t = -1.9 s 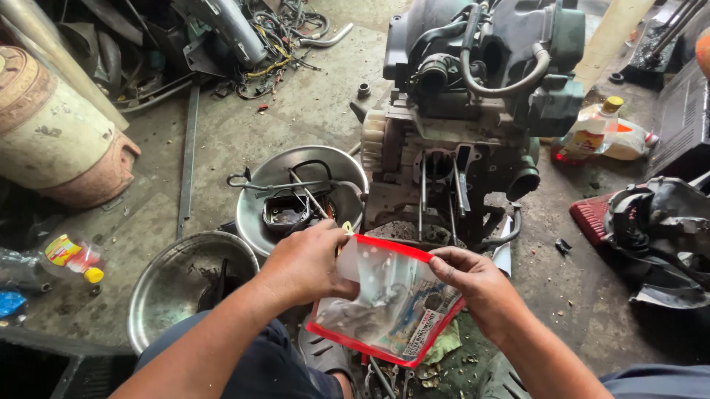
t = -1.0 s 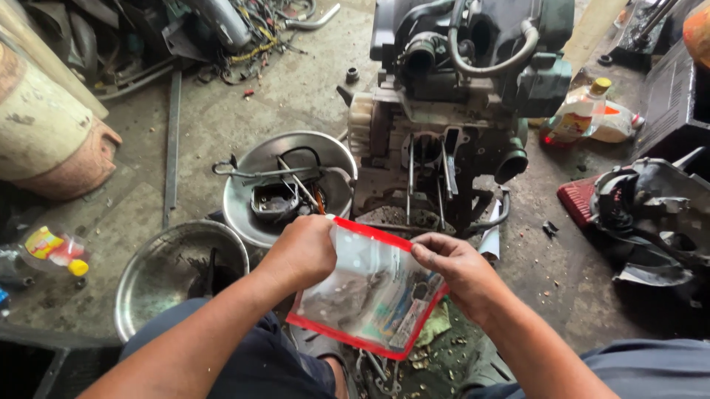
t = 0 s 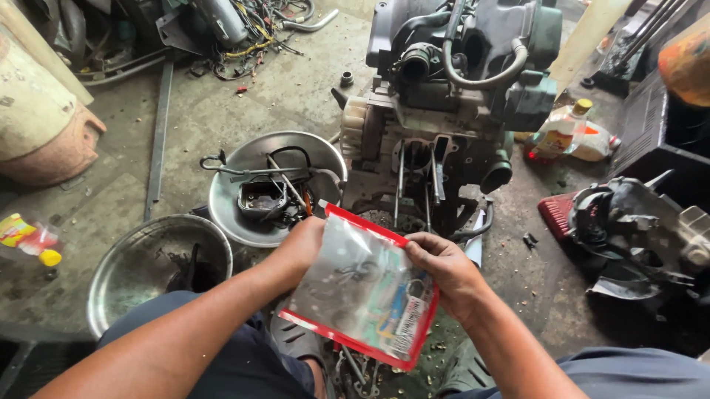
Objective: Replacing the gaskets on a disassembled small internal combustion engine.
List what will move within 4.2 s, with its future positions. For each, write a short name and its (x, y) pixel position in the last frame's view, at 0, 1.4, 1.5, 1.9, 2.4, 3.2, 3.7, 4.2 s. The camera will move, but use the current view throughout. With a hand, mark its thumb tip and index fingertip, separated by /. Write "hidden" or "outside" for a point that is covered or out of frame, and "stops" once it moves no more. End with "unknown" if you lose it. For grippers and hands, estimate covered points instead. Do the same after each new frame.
clear plastic bag with red edges: (362, 286) (341, 284) (343, 287) (367, 273) (364, 297) (478, 310) stops
green gasket: hidden (319, 224) (306, 229) (293, 251) (307, 317) (344, 302) (375, 287) (397, 281)
yellow gasket: hidden (328, 197) (314, 193) (307, 195) (364, 295) (484, 318) stops
left hand: (349, 252)/(351, 251) (322, 218)/(318, 211) (311, 201)/(311, 202) (270, 202)/(285, 200) (320, 289)/(332, 271) (345, 264)/(356, 264) (355, 248)/(377, 236) (389, 278)/(401, 274)
right hand: (411, 245)/(403, 243) (389, 281)/(379, 266) (393, 285)/(382, 270) (408, 271)/(396, 259) (384, 296)/(379, 275) (569, 279)/(573, 262) (462, 257)/(454, 233) (428, 276)/(417, 259)

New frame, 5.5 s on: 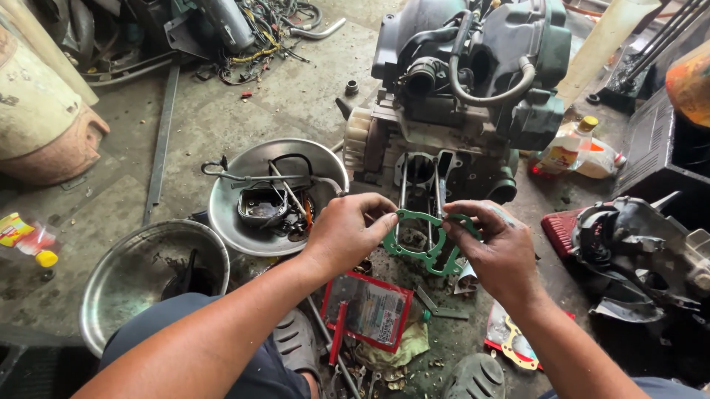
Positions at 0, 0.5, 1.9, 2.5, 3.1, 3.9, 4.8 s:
left hand: (395, 218)/(394, 213) (395, 215)/(396, 213) (393, 251)/(403, 219) (421, 256)/(416, 250) (382, 247)/(390, 233) (399, 204)/(404, 210) (396, 250)/(398, 238)
right hand: (447, 227)/(448, 210) (448, 220)/(450, 201) (442, 256)/(437, 248) (440, 259)/(439, 247) (457, 239)/(456, 224) (427, 211)/(433, 199) (456, 231)/(458, 212)

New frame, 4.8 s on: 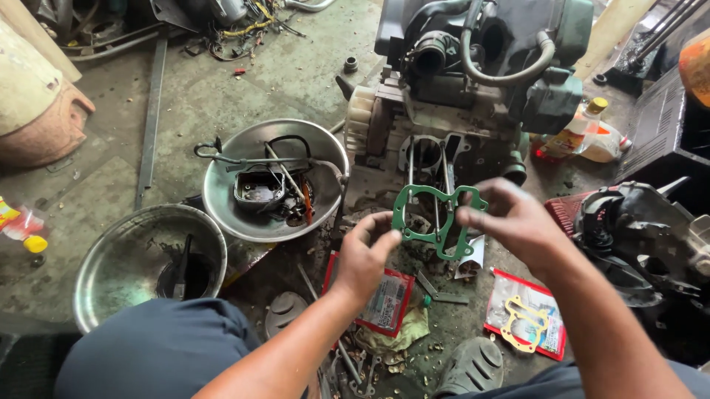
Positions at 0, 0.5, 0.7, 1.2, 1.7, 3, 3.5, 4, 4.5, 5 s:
green gasket: (437, 221) (433, 207) (431, 208) (437, 202) (433, 201) (432, 187) (432, 179) (432, 171) (428, 168) (428, 161)
left hand: (398, 234)/(400, 220) (399, 214)/(393, 197) (377, 207)/(380, 189) (404, 172)/(405, 169) (427, 227)/(420, 209) (424, 199)/(408, 183) (420, 186)/(406, 172) (432, 202)/(426, 196) (441, 204)/(432, 193) (436, 193)/(439, 198)
right hand: (462, 213)/(463, 193) (445, 220)/(446, 212) (457, 212)/(457, 203) (458, 178)/(456, 175) (443, 227)/(441, 225) (453, 167)/(456, 163) (463, 167)/(467, 158) (461, 181)/(461, 173) (447, 191)/(453, 180) (450, 190)/(469, 188)

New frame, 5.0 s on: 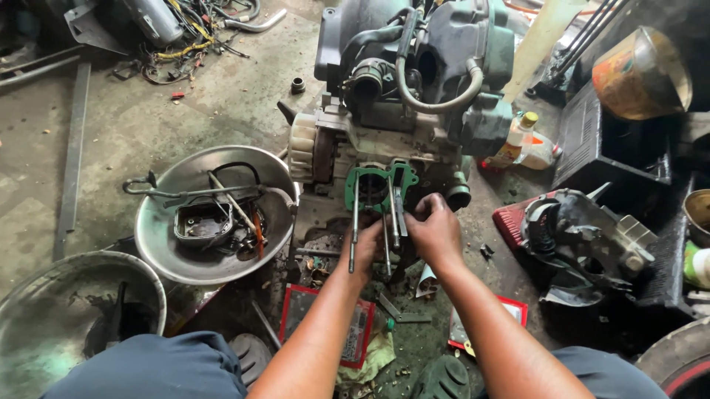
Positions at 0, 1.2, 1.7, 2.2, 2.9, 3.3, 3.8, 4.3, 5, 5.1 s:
green gasket: (379, 186) (387, 188) (382, 187) (382, 187) (385, 190) (398, 192) (388, 192) stops
metal timing chain: hidden hidden (410, 238) (403, 264) (384, 285) hidden hidden hidden hidden hidden
left hand: (389, 217)/(392, 221) (389, 223)/(390, 219) (388, 211)/(390, 213) (347, 206)/(359, 211) (360, 201)/(375, 210) (376, 203)/(379, 208) stops
right hand: (402, 213)/(420, 210) (403, 218)/(398, 225) (423, 271)/(409, 261) (405, 299)/(398, 295) (380, 313)/(385, 303) (398, 306)/(404, 288) (408, 184)/(409, 174) (413, 177)/(416, 167) (418, 186)/(415, 175) (418, 193)/(412, 180)

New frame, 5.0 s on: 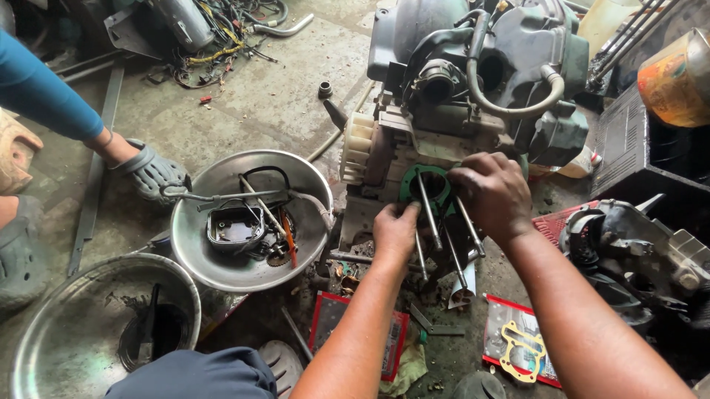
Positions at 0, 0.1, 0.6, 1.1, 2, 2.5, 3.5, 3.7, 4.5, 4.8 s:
left hand: (416, 203)/(414, 207) (415, 203)/(414, 207) (414, 203)/(411, 208) (414, 202)/(411, 205) (416, 202)/(415, 206) (412, 204)/(410, 206) (399, 211)/(394, 210) (393, 212)/(394, 202) (414, 214)/(407, 206) (418, 220)/(406, 203)
right hand: (457, 183)/(455, 172) (457, 190)/(451, 177) (455, 186)/(446, 176) (452, 188)/(447, 168) (443, 212)/(449, 208) (433, 205)/(444, 202) (437, 210)/(448, 201) (443, 204)/(454, 198) (440, 195)/(449, 199) (442, 196)/(453, 204)

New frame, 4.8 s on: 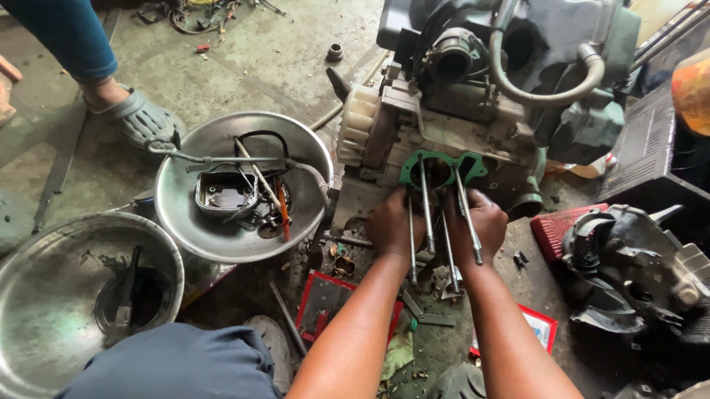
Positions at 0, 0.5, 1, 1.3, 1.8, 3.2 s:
green gasket: (442, 173) (435, 173) (429, 171) (425, 167) (424, 178) (446, 163)
left hand: (417, 211)/(407, 191) (397, 173)/(386, 163) (406, 158)/(393, 151) (406, 151)/(401, 140) (405, 156)/(413, 145) (396, 157)/(420, 135)
right hand: (447, 188)/(457, 197) (471, 164)/(478, 151) (452, 168)/(452, 156) (450, 167)/(441, 153) (456, 172)/(436, 159) (474, 190)/(474, 168)

